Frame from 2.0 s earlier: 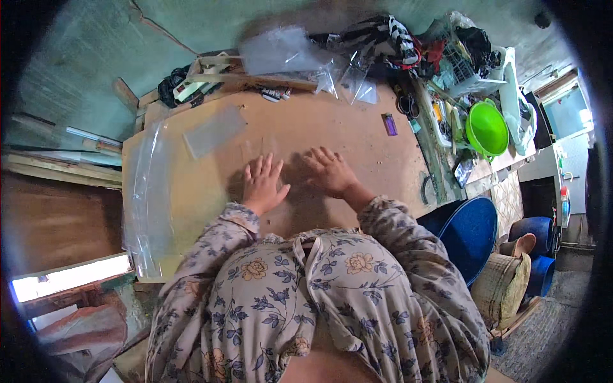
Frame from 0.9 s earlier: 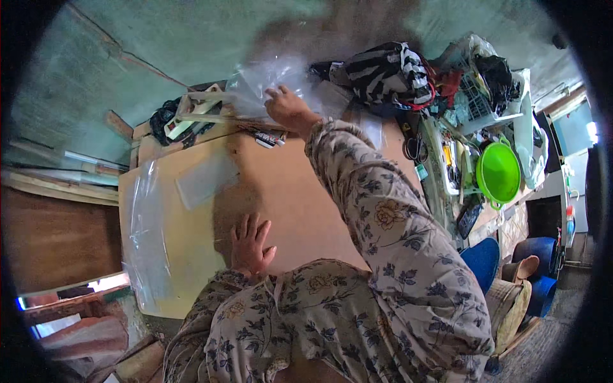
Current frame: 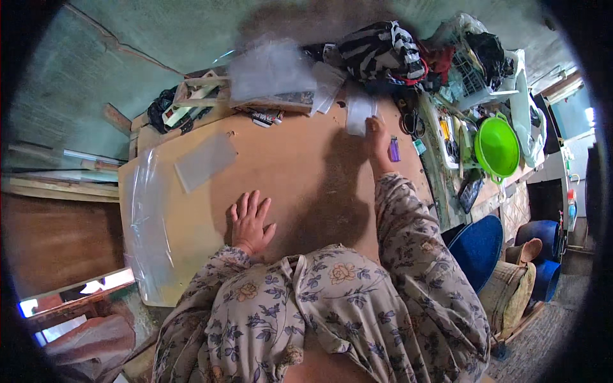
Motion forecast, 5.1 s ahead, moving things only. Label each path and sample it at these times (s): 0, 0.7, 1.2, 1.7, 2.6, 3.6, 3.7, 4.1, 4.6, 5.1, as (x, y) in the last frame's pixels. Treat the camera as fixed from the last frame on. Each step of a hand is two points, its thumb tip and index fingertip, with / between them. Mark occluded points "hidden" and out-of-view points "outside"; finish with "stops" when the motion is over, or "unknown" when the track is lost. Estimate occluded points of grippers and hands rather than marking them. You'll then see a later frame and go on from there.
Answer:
small clear plastic piece: (362, 117) (295, 305) (272, 352) (278, 368) (323, 311) (343, 219) (364, 202) stops
left hand: (273, 225)/(267, 200) (313, 210)/(317, 207) (307, 232)/(306, 228) (309, 240)/(304, 235) (284, 232)/(283, 232) (304, 208)/(310, 186) (317, 204)/(322, 179) (321, 202)/(321, 174) (331, 192)/(337, 174) (334, 192)/(334, 171)
right hand: (364, 122)/(365, 117) (345, 203)/(331, 195) (321, 239)/(322, 238) (336, 229)/(330, 233) (350, 212)/(352, 198) (348, 199)/(350, 182) (337, 231)/(342, 210) (354, 216)/(355, 199) (355, 204)/(355, 191) (357, 201)/(359, 183)

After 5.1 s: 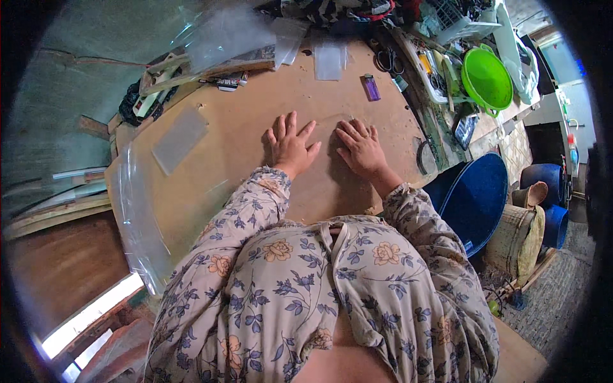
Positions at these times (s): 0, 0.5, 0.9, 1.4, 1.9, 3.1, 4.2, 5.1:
curved black strip tool: (419, 156) (419, 156) (420, 150) (421, 147) (367, 135) (331, 135) (397, 139) (398, 142)
right hand: (342, 150)/(341, 130) (342, 151)/(343, 130) (415, 153)/(428, 149) (419, 154)/(424, 153) (374, 145)/(374, 142) (340, 140)/(341, 140) (398, 145)/(392, 146) (398, 146)/(398, 144)

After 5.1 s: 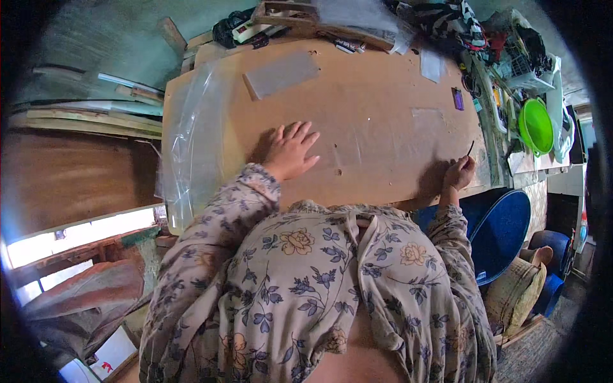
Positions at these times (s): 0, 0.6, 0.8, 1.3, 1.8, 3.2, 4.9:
curved black strip tool: (470, 150) (474, 151) (473, 152) (472, 151) (321, 129) (351, 105) (479, 159)
left hand: (315, 156)/(316, 132) (284, 145)/(284, 127) (286, 142)/(287, 125) (288, 139)/(292, 121) (291, 140)/(293, 121) (289, 138)/(294, 119) (313, 162)/(316, 148)
right hand: (466, 156)/(465, 155) (469, 157)/(468, 158) (469, 158)/(469, 159) (469, 159)/(468, 158) (335, 137)/(336, 134) (359, 118)/(358, 118) (475, 162)/(477, 164)

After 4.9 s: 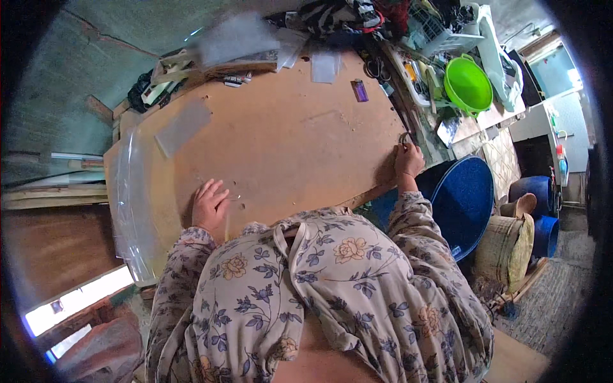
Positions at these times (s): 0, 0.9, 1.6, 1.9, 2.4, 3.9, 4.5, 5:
folded clear plastic sheet: (183, 126) (183, 126) (183, 126) (190, 125) (188, 136) (258, 89) (249, 119) (269, 117)
long clear plastic strip: (263, 165) (127, 147) (131, 196) stops
left hand: (226, 202)/(225, 189) (78, 147)/(78, 147) (150, 231)/(146, 226) (161, 233)/(151, 229) (201, 157)/(186, 146) (172, 128)/(171, 136) (263, 118)/(229, 88) (245, 120)/(256, 125)
right hand: (400, 145)/(404, 146) (284, 151)/(279, 131) (202, 144)/(191, 132) (186, 143)/(179, 136) (200, 132)/(194, 121) (380, 60)/(379, 63) (277, 99)/(277, 102) (321, 75)/(319, 83)

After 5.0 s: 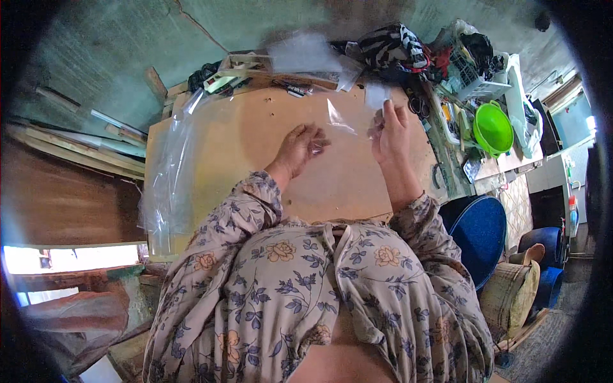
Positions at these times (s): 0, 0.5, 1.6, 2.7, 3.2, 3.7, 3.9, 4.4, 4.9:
folded clear plastic sheet: (343, 124) (336, 151) (317, 159) (296, 180) (313, 188) (301, 168) stops
left hand: (315, 125)/(321, 133) (282, 154)/(277, 151) (270, 148)/(265, 147) (251, 152)/(239, 142) (286, 188)/(275, 165) (274, 177)/(260, 158) (265, 181)/(252, 161) stops
right hand: (388, 101)/(385, 108) (412, 129)/(409, 135) (335, 166)/(340, 142) (336, 175)/(346, 163) (356, 127)/(358, 123) (320, 177)/(321, 152) (324, 169)/(323, 155) (372, 119)/(372, 117) (384, 107)/(384, 105)

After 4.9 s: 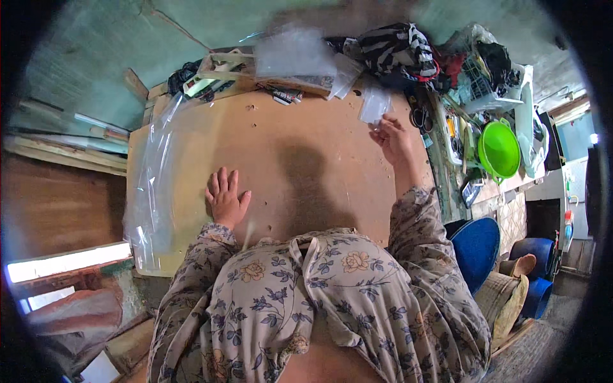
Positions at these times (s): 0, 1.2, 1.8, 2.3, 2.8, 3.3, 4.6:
stack of small clear plastic pieces: (374, 107) (381, 107) (335, 156) (327, 169) (322, 168) (361, 143) (369, 139)
small clear plastic piece: (376, 127) (291, 193) (325, 163) (334, 157) (371, 169) (401, 192) (305, 194)
left hand: (246, 193)/(234, 172) (285, 185)/(284, 187) (326, 160)/(324, 155) (313, 161)/(314, 167) (307, 162)/(307, 169) (359, 135)/(359, 133) (296, 177)/(296, 179)
right hand: (384, 120)/(384, 117) (384, 110)/(384, 112) (351, 148)/(340, 146) (347, 165)/(347, 164) (385, 165)/(383, 164) (410, 187)/(409, 178) (335, 191)/(331, 174)

